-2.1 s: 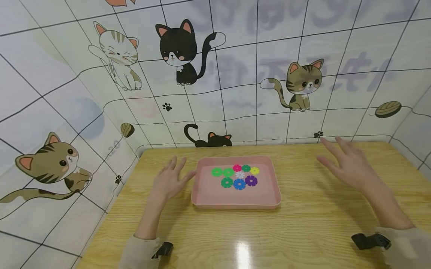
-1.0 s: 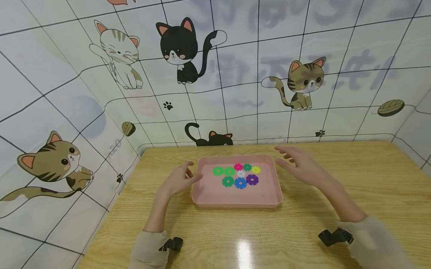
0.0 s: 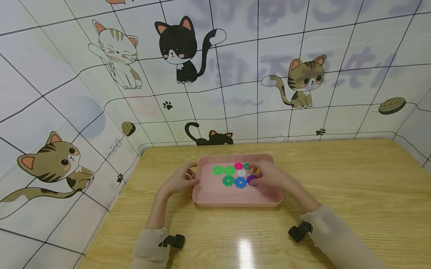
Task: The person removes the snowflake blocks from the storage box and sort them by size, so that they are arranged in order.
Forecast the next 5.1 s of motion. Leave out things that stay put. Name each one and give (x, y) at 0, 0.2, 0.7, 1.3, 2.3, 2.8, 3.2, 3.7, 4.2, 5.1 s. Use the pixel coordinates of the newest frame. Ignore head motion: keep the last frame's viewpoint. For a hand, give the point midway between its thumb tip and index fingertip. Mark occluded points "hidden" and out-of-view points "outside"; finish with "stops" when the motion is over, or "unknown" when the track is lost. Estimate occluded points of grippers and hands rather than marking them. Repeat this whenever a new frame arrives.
large purple snowflake block: (253, 180) (253, 180) (253, 177) (269, 160) (291, 160) (288, 162) stops
right hand: (252, 177) (253, 180) (255, 176) (274, 159) (297, 159) (294, 161) (294, 158) (276, 154) (251, 168) (241, 181)

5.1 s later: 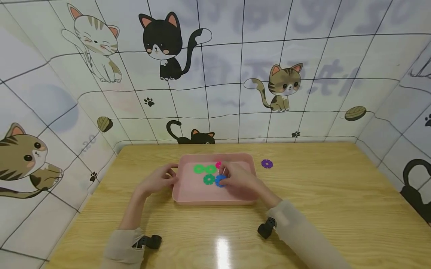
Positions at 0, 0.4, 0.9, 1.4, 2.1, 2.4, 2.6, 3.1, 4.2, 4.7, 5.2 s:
large blue snowflake block: (221, 180) (222, 176) (236, 163) (261, 155) (281, 162) (279, 163) stops
right hand: (222, 179) (224, 173) (239, 160) (265, 154) (285, 159) (284, 161) (283, 161) (282, 155) (230, 164) (213, 176) (212, 179)

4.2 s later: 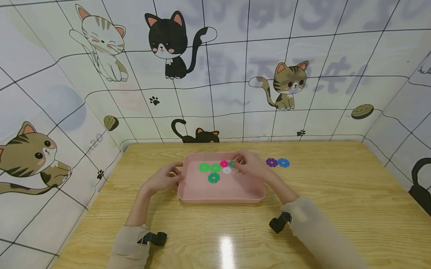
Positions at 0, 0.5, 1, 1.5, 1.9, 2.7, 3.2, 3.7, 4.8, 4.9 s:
large dark green snowflake block: (213, 178) (213, 178) (215, 178) (220, 170) (236, 162) (286, 156) (297, 162) (296, 162) hidden hidden
right hand: (234, 163) (218, 175) (217, 178) (224, 168) (240, 159) (291, 155) (302, 160) (302, 161) (274, 150) (268, 150)

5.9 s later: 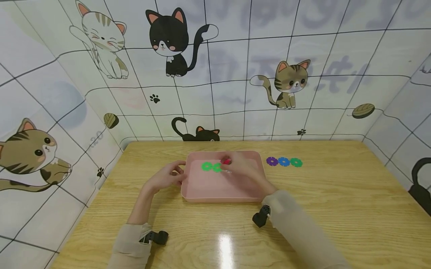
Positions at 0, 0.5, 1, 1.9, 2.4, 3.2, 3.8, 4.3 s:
large light green snowflake block: (218, 167) (218, 168) (219, 168) (246, 152) (275, 149) (307, 160) stops
right hand: (222, 163) (219, 167) (221, 166) (249, 149) (281, 147) (313, 158) (313, 160) (308, 155)

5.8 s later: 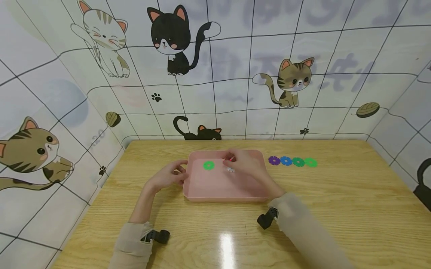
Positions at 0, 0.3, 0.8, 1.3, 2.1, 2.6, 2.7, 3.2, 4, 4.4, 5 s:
large light green snowflake block: (209, 165) (209, 165) (209, 165) (208, 169) (227, 162) (251, 153) (256, 151) (288, 151) (324, 161) (321, 162) (321, 163)
right hand: (226, 160) (218, 162) (210, 163) (209, 169) (229, 158) (254, 150) (260, 149) (292, 148) (329, 157) stops

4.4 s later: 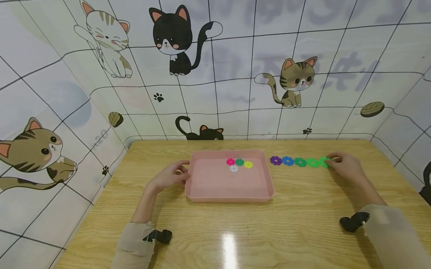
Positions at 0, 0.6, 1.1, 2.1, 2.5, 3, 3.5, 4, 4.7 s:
small white snowflake block: (234, 169) (234, 169) (234, 169) (234, 169) (234, 169) (233, 169) (234, 169) (240, 163) (275, 154)
right hand: (330, 159) (329, 157) (310, 151) (255, 152) (241, 159) (236, 168) (236, 169) (242, 161) (278, 152)

